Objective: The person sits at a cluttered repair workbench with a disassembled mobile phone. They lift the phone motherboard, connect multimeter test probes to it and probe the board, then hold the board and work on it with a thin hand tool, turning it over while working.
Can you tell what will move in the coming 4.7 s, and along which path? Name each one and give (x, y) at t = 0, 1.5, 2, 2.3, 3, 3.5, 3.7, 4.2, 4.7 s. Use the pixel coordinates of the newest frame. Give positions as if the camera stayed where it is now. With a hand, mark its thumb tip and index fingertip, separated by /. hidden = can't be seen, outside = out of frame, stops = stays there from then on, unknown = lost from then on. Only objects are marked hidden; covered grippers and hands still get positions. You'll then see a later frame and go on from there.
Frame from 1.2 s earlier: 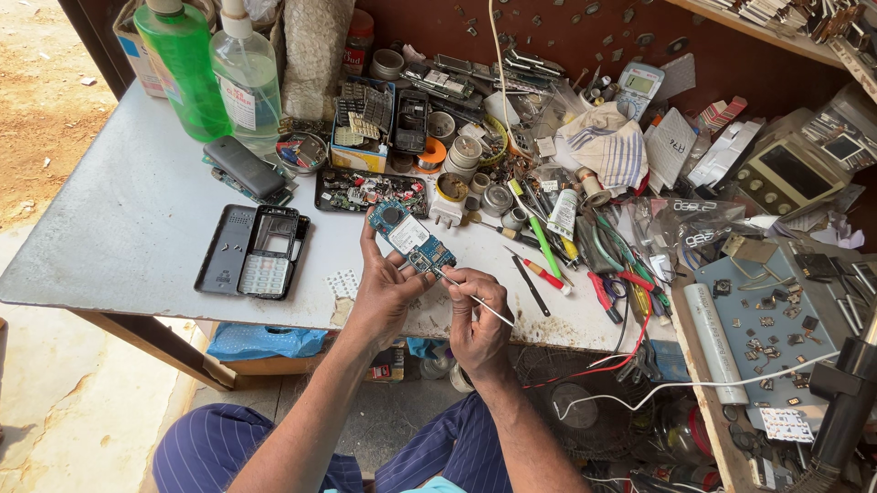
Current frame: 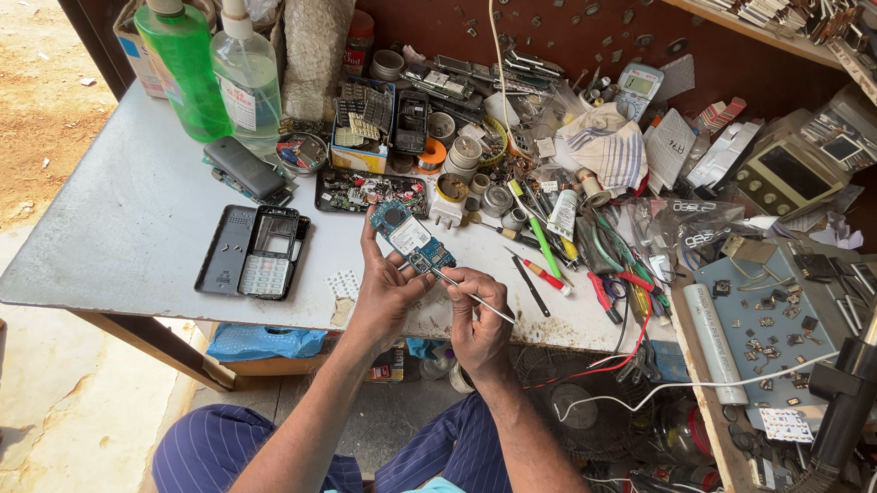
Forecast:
thin metal hand tool: (474, 296) (470, 299) (472, 299) (474, 303) (472, 299) (474, 300) (473, 299) (490, 318) (514, 304)
right hand: (453, 291)/(462, 283) (452, 293)/(461, 285) (449, 292)/(460, 283) (453, 292)/(461, 285) (449, 292)/(460, 284) (449, 293)/(463, 284) (448, 293)/(461, 286) (462, 301)/(478, 297) (487, 299)/(507, 288)

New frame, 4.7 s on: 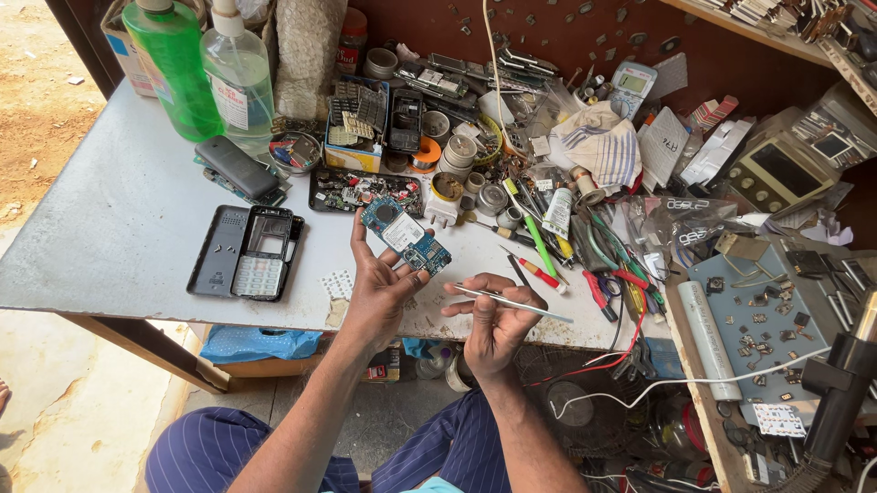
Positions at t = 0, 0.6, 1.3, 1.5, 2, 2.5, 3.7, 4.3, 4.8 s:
blue phone motherboard: (406, 236) (405, 235) (405, 235) (405, 235) (404, 234) (406, 235) (405, 234) (404, 235) (390, 251)
thin metal hand tool: (510, 303) (471, 298) (467, 303) (467, 305) (462, 310) (462, 314) (457, 319) (509, 307) (485, 286)
left hand: (423, 271)/(359, 210) (424, 273)/(360, 209) (423, 274)/(359, 208) (423, 274)/(359, 210) (422, 271)/(358, 207) (425, 271)/(358, 210) (424, 271)/(354, 209) (424, 270)/(354, 211) (411, 283)/(366, 237)
right hand: (483, 298)/(503, 287) (446, 292)/(460, 282) (440, 292)/(453, 288) (440, 293)/(452, 289) (439, 295)/(448, 289) (439, 296)/(452, 291) (435, 298)/(449, 298) (480, 299)/(501, 287) (496, 303)/(497, 290)

